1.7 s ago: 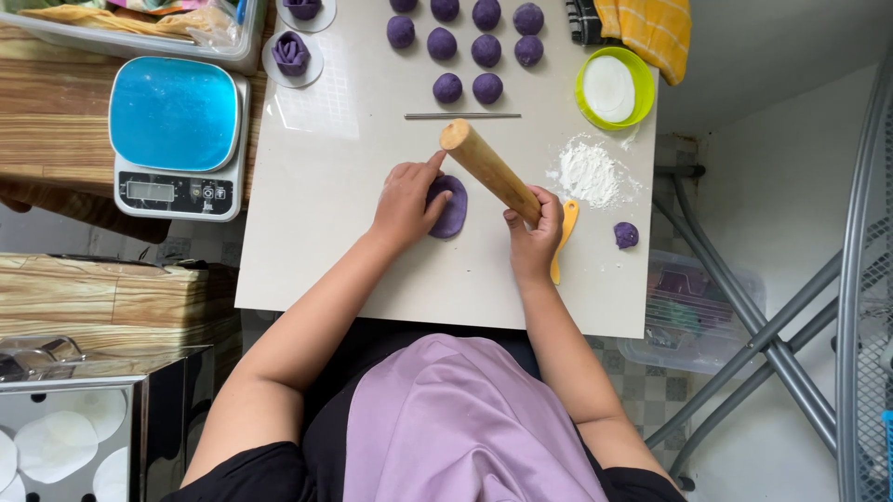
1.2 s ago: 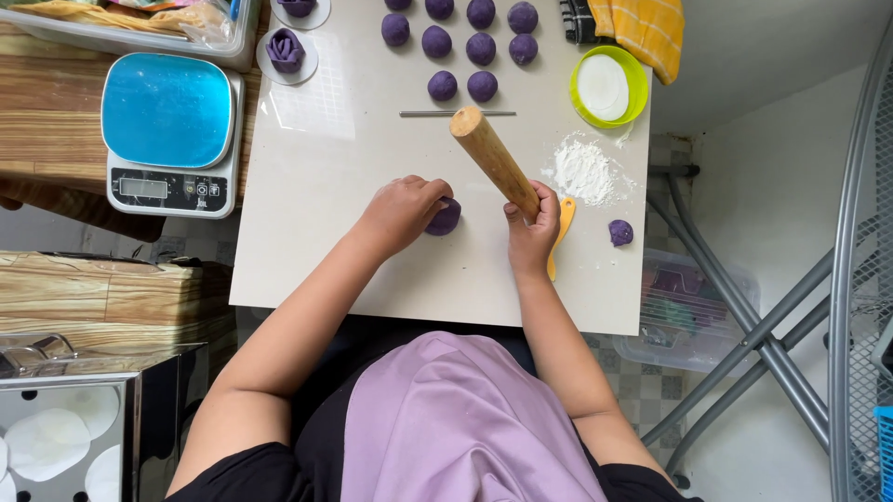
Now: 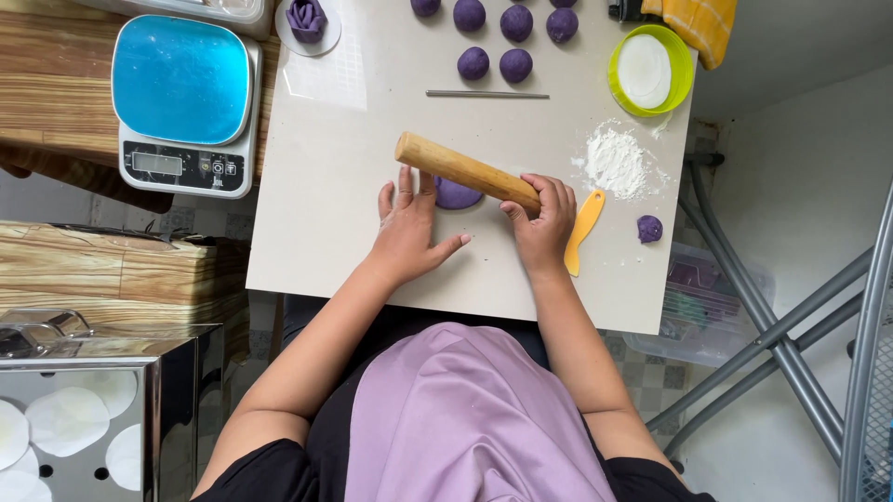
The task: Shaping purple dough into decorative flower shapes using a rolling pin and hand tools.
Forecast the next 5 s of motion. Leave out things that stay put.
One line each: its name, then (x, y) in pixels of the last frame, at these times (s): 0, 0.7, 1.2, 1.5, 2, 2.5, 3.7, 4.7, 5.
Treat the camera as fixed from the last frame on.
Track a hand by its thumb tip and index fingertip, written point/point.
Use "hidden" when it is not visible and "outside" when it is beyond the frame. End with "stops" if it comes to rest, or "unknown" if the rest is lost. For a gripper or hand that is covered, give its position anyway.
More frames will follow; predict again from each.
wooden rolling pin: (477, 176) (468, 199) (464, 180) (462, 164) (463, 183) (468, 186) (467, 187) (465, 158) (465, 177)
left hand: (468, 240)/(430, 165) (452, 169)/(405, 108) (459, 137)/(410, 76) (453, 98)/(401, 42) (460, 154)/(414, 91) (464, 164)/(423, 102) (463, 181)/(419, 118) (456, 110)/(398, 51) (459, 155)/(407, 97)
right hand: (499, 205)/(524, 178) (476, 215)/(499, 185) (492, 167)/(507, 132) (493, 130)/(506, 99) (495, 173)/(502, 145) (503, 169)/(527, 137) (503, 174)/(522, 132) (503, 125)/(513, 84) (502, 165)/(514, 126)

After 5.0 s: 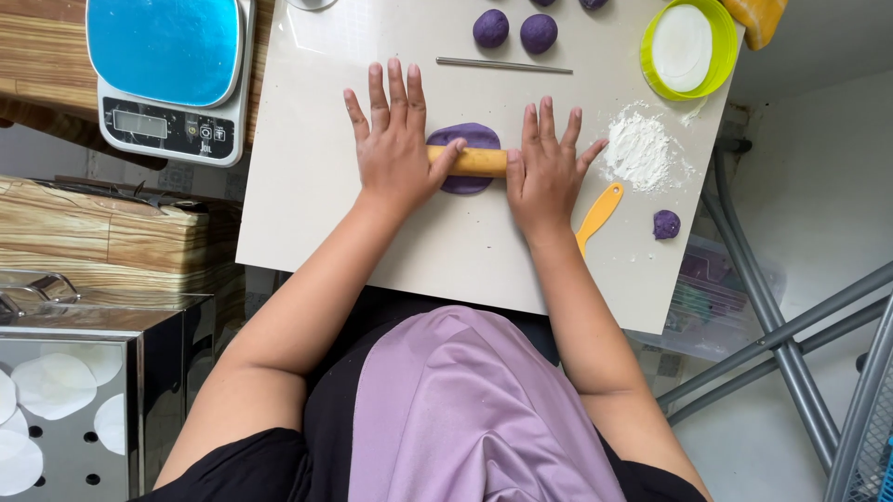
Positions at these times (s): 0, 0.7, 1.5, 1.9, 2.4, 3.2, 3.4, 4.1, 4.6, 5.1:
wooden rolling pin: (472, 162) (469, 155) (469, 118) (466, 162) (471, 178) (468, 120) (466, 133) (475, 184) (466, 134) (465, 161)
left hand: (466, 137)/(413, 68) (465, 134)/(422, 67) (457, 58)/outside (462, 155)/(414, 87) (457, 198)/(417, 128) (462, 73)/outside (463, 102)/(402, 24) (455, 223)/(417, 151) (461, 112)/(400, 46) (456, 172)/(414, 106)
right hand: (513, 150)/(530, 108) (509, 141)/(536, 96) (512, 70)/(545, 15) (510, 158)/(537, 112) (496, 196)/(530, 151) (492, 74)/(535, 18) (494, 100)/(529, 51) (484, 218)/(525, 168) (483, 107)/(516, 60) (479, 165)/(509, 124)

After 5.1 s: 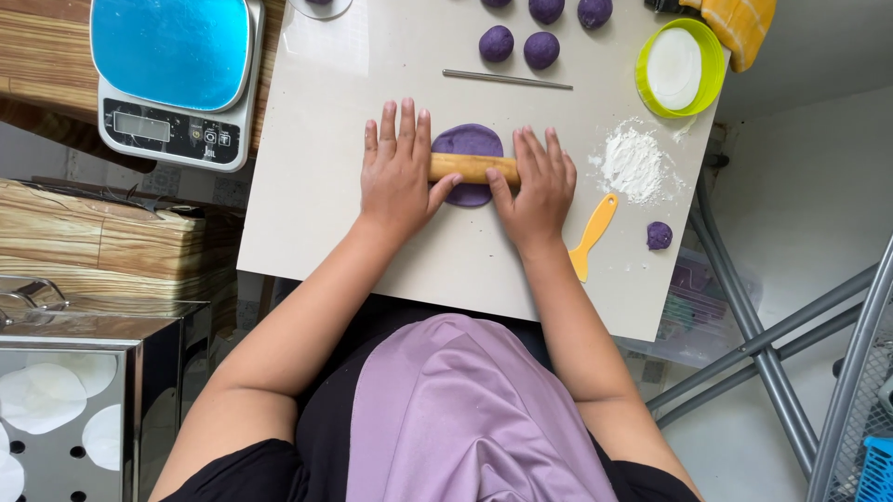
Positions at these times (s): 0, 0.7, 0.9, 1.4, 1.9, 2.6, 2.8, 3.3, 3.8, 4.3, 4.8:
wooden rolling pin: (472, 169) (471, 171) (475, 144) (475, 164) (475, 201) (477, 165) (479, 152) (480, 140) (478, 164) (478, 139) (480, 154)
left hand: (462, 179)/(424, 114) (470, 175)/(436, 105) (475, 120)/(435, 48) (471, 163)/(430, 90) (453, 231)/(431, 174) (473, 139)/(441, 64) (478, 111)/(435, 36) (473, 72)/(423, 6) (475, 141)/(435, 69) (478, 79)/(420, 8) (476, 126)/(432, 49)
right hand: (486, 173)/(515, 134) (508, 162)/(520, 128) (511, 112)/(530, 70) (503, 154)/(525, 110) (499, 219)/(516, 186) (513, 131)/(535, 77) (514, 107)/(552, 46) (517, 80)/(564, 21) (506, 132)/(541, 82) (511, 82)/(563, 23) (507, 115)/(547, 62)

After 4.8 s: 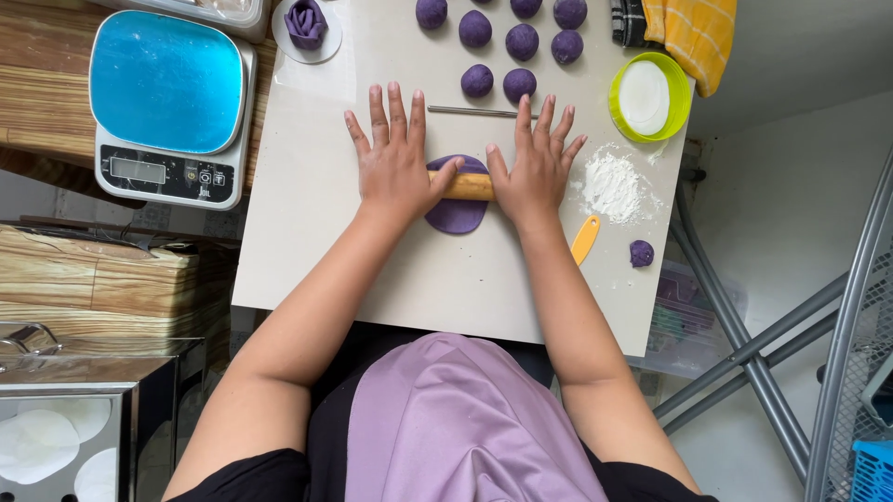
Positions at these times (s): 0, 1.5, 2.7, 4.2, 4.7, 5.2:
wooden rolling pin: (467, 185) (463, 193) (583, 144) (580, 125) stops
left hand: (462, 160)/(418, 91) (459, 183)/(422, 117) (469, 206)/(444, 148) (458, 176)/(458, 170) (457, 175)/(456, 172) (464, 184)/(467, 170)
right hand: (492, 148)/(526, 98) (491, 166)/(520, 122) (554, 192)/(587, 160) (471, 183)/(479, 155) (465, 175)/(471, 178) (466, 175)/(474, 177)

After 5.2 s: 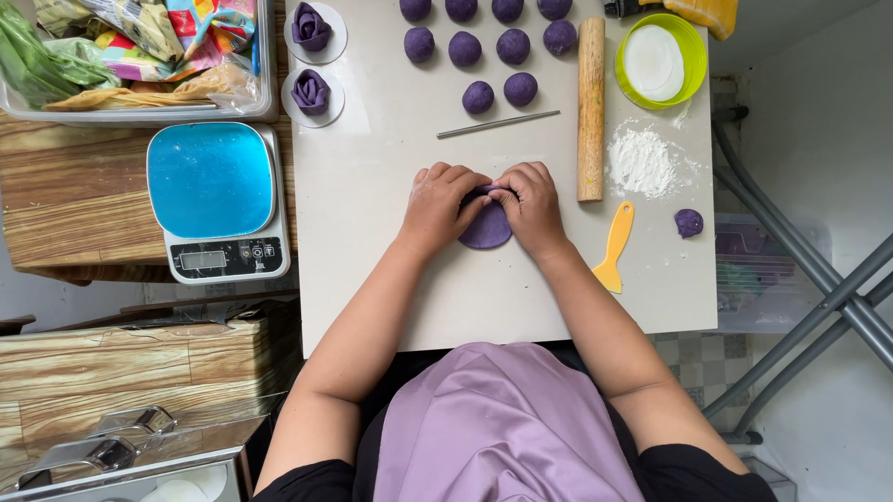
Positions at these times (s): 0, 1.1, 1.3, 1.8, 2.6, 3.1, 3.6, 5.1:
left hand: (487, 198)/(487, 184) (481, 192)/(481, 177) (480, 195)/(479, 187) (474, 194)/(472, 183) (459, 183)/(460, 173) (445, 179)/(451, 171) (478, 200)/(479, 193) (487, 229)/(487, 215)
right hand: (487, 189)/(496, 187) (488, 189)/(491, 187) (487, 189)/(491, 191) (486, 188)/(493, 193) (493, 181)/(491, 177) (495, 178)/(492, 176) (488, 193)/(492, 192) (489, 219)/(490, 220)

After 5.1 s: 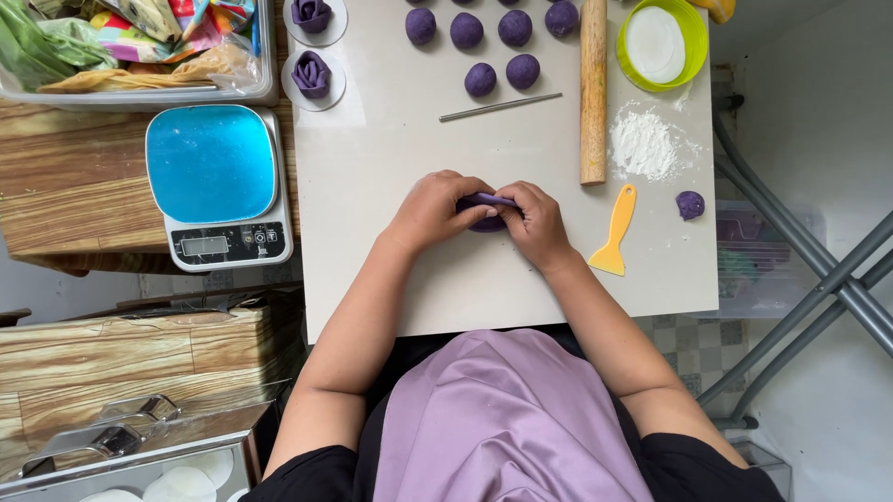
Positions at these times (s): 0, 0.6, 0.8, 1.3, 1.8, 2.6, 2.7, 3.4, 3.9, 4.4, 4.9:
left hand: (492, 211)/(492, 198) (496, 212)/(496, 210) (503, 216)/(504, 214) (467, 187)/(467, 177) (466, 186)/(462, 173) (453, 190)/(456, 170) (453, 191)/(455, 169) (444, 189)/(451, 167) (441, 184)/(448, 164) stops
right hand: (494, 202)/(495, 204) (492, 226)/(497, 226) (497, 231)/(499, 230) (508, 195)/(508, 184) (511, 186)/(509, 179) (460, 244)/(460, 177) (460, 243)/(458, 177) (451, 258)/(450, 186) (450, 259)/(447, 195) (451, 255)/(449, 200) (450, 248)/(455, 185)

